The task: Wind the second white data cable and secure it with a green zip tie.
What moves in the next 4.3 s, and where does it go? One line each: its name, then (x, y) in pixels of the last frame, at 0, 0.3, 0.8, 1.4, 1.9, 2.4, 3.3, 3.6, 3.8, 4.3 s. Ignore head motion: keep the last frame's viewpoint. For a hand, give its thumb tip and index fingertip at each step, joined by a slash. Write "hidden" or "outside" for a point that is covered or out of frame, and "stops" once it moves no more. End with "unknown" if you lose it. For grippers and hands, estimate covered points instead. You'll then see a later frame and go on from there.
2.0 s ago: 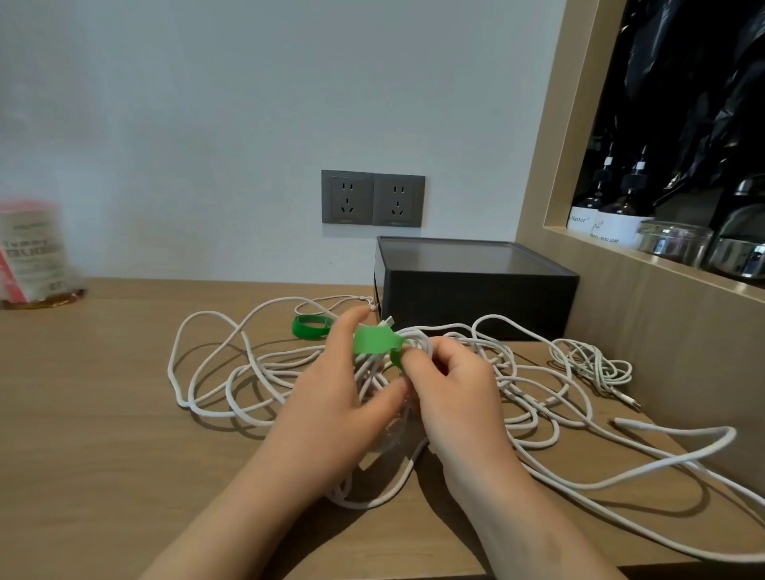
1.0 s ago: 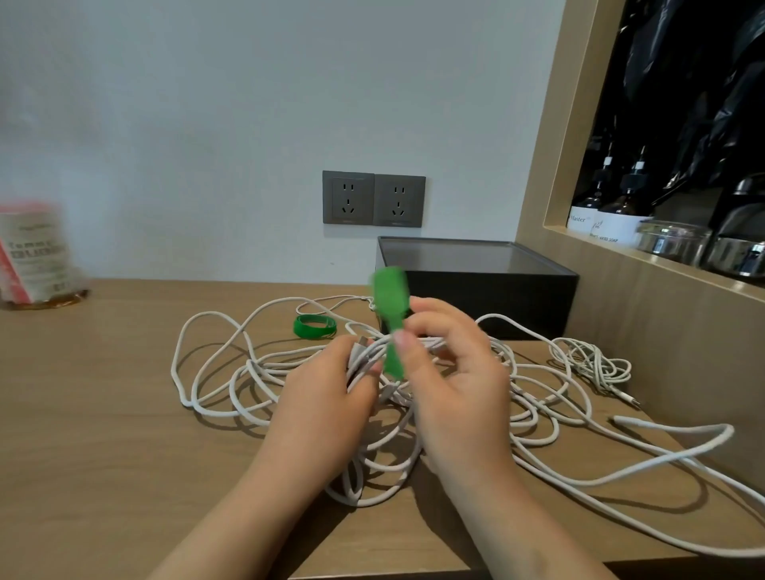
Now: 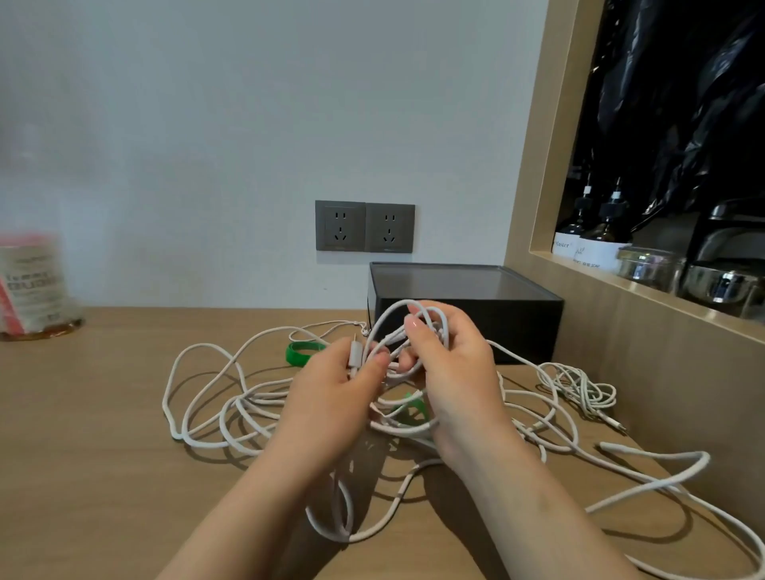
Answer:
coiled white data cable: (400, 347) (396, 346) (387, 369) (396, 377) (372, 352) (366, 345) (397, 322) (378, 332) (363, 341) (385, 332)
left hand: (389, 343)/(393, 360) (361, 295)/(383, 321) (332, 299)/(353, 334) (399, 337)/(413, 352) (365, 318)/(368, 331) (327, 277)/(402, 313) (333, 292)/(356, 299) (336, 298)/(359, 308) (331, 288)/(351, 302) (391, 337)/(405, 335)
right hand: (409, 313)/(403, 304) (403, 300)/(386, 307) (393, 303)/(375, 326) (428, 303)/(409, 322) (392, 306)/(390, 329) (389, 307)/(384, 307) (404, 304)/(383, 301) (389, 306)/(364, 311) (379, 306)/(353, 309) (409, 305)/(399, 310)

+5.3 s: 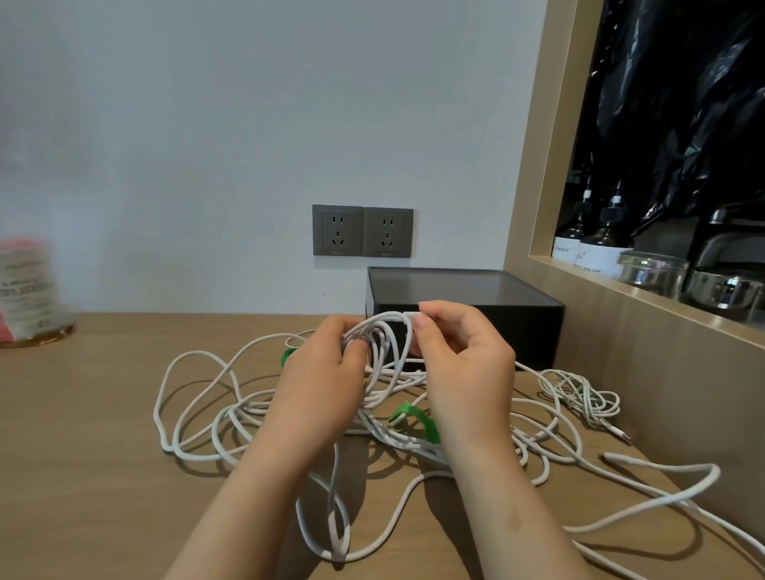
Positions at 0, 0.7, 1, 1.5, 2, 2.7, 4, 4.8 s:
coiled white data cable: (385, 353) (375, 344) (373, 349) (362, 347) (362, 361) (352, 334) (387, 347) (395, 376)
left hand: (364, 327)/(376, 321) (357, 320)/(381, 329) (357, 325)/(387, 315) (350, 303)/(368, 313) (356, 307)/(362, 324) (386, 334)/(368, 320) (356, 297)/(393, 339) (385, 322)/(383, 338)
right hand: (414, 310)/(416, 300) (390, 310)/(383, 330) (391, 316)/(379, 308) (374, 329)/(372, 310) (371, 336)/(363, 326) (380, 338)/(363, 332) (400, 299)/(393, 312) (389, 322)/(371, 350)

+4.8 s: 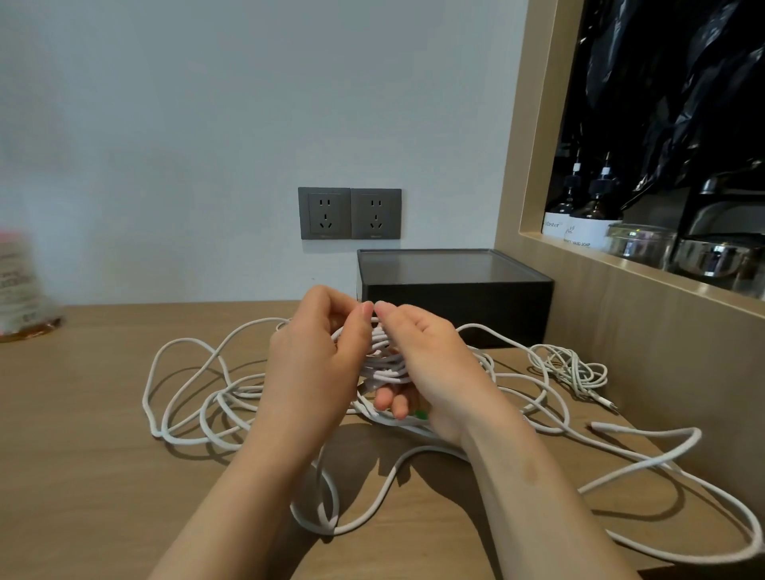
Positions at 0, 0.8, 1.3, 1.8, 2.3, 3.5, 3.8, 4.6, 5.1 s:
coiled white data cable: (380, 354) (381, 344) (382, 376) (361, 370) (354, 372) (367, 377) (338, 372) (319, 343) (326, 342)
green velcro cable tie: (420, 414) (420, 414) (420, 414) (420, 414) (406, 385) (360, 348) (349, 346) (315, 354) (320, 358)
left hand: (368, 299)/(366, 315) (403, 337)/(394, 329) (385, 346)/(383, 356) (340, 350)/(333, 360) (335, 348)/(332, 357) (372, 368)/(362, 361) (356, 355)/(348, 351) (298, 325)/(312, 329) (305, 341)/(323, 339)
right hand: (373, 300)/(356, 329) (402, 314)/(415, 323) (399, 327)/(410, 345) (402, 290)/(391, 325) (387, 377)/(397, 383) (371, 339)/(362, 338) (360, 343)/(349, 346) (317, 350)/(319, 348) (324, 360)/(333, 356)

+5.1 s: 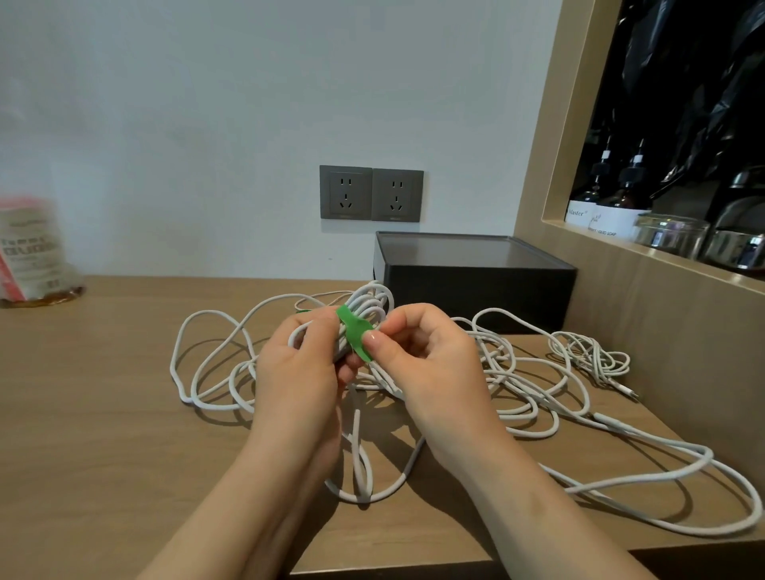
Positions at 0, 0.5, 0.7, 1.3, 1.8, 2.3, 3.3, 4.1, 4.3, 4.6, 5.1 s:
coiled white data cable: (356, 317) (362, 319) (373, 318) (372, 320) (390, 342) (373, 419) (374, 424) (372, 421) (370, 407) (367, 412) (368, 415)
green velcro cable tie: (355, 330) (357, 328) (365, 328) (366, 328) (393, 342) (372, 404) (373, 377) (361, 395) (365, 394) (358, 399) (361, 402)
left hand: (335, 315)/(353, 314) (339, 310)/(365, 307) (342, 308)/(374, 306) (352, 308)/(387, 312) (375, 333)/(394, 343) (390, 324)/(396, 340) (349, 345)/(361, 334) (372, 337)/(365, 341) (388, 351)/(379, 355) (366, 351)/(363, 344) (362, 356)/(362, 355)
right hand: (356, 333)/(367, 330) (361, 319)/(376, 292) (364, 322)/(367, 313) (364, 323)/(370, 315) (393, 334)/(398, 340) (363, 378)/(357, 366) (354, 391)/(347, 352) (360, 384)/(363, 384) (366, 383)/(368, 382) (362, 384)/(369, 389) (356, 381)/(358, 383)

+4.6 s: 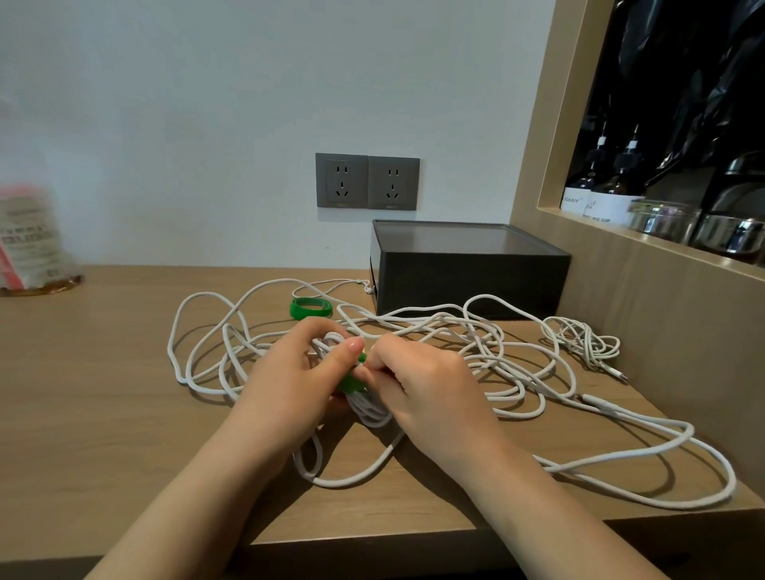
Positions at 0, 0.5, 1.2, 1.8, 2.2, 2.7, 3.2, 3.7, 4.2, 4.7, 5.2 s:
coiled white data cable: (361, 392) (362, 396) (368, 391) (361, 389) (344, 361) (339, 371) (333, 365) (333, 372) (329, 361) (318, 365) (331, 354)
green velcro cable tie: (351, 379) (356, 382) (350, 403) (348, 395) (335, 363) (341, 373) (335, 370) (342, 376) (326, 369) (331, 350) (339, 362)
left hand: (360, 334)/(358, 327) (356, 339)/(357, 338) (368, 354)/(365, 348) (354, 346)/(354, 341) (329, 326)/(332, 317) (342, 320)/(360, 333) (328, 323)/(345, 324) (352, 349)/(348, 341) (336, 338)/(341, 330) (341, 344)/(343, 335) (334, 318)/(347, 321)
right hand: (355, 365)/(363, 371) (350, 362)/(352, 365) (362, 362)/(363, 332) (356, 369)/(363, 363) (362, 363)/(354, 338) (360, 366)/(343, 345) (348, 366)/(335, 327) (347, 369)/(338, 358) (342, 382)/(333, 373) (334, 375)/(326, 369) (352, 360)/(338, 349)

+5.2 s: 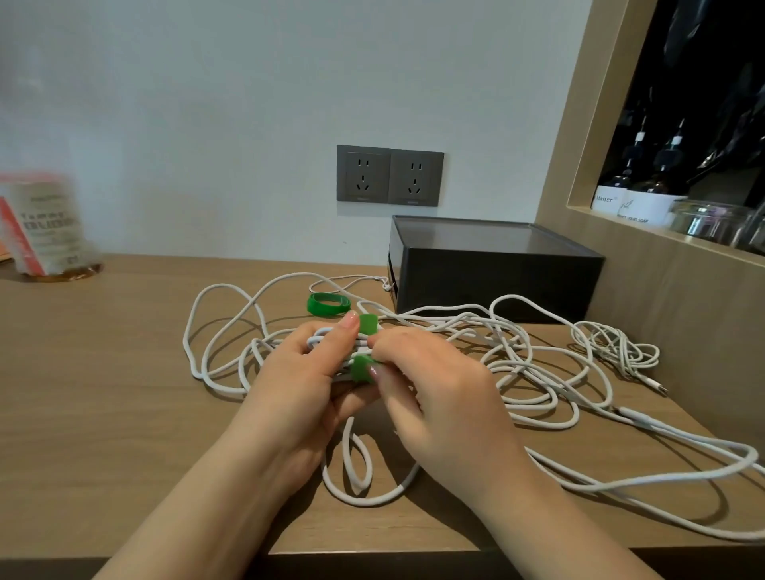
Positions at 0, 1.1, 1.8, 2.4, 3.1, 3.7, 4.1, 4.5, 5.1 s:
coiled white data cable: (354, 353) (373, 363) (364, 369) (378, 357) (385, 363) (377, 364) (398, 373) (378, 387) (410, 373)
green velcro cable tie: (362, 361) (363, 361) (362, 359) (385, 351) (378, 361) (378, 365) (393, 371) (377, 378) (403, 362)
left hand: (359, 315)/(371, 318) (360, 327)/(372, 337) (357, 321)/(372, 331) (411, 369)/(392, 342) (384, 324)/(383, 312) (372, 318)/(374, 336) (396, 325)/(390, 352) (356, 314)/(364, 357) (390, 305)/(397, 321)
right hand: (377, 360)/(362, 347) (359, 362)/(359, 366) (357, 358)/(359, 364) (378, 340)/(384, 349) (378, 335)/(375, 340) (377, 336)/(374, 347) (385, 329)/(383, 343) (371, 330)/(358, 368) (405, 327)/(391, 338)

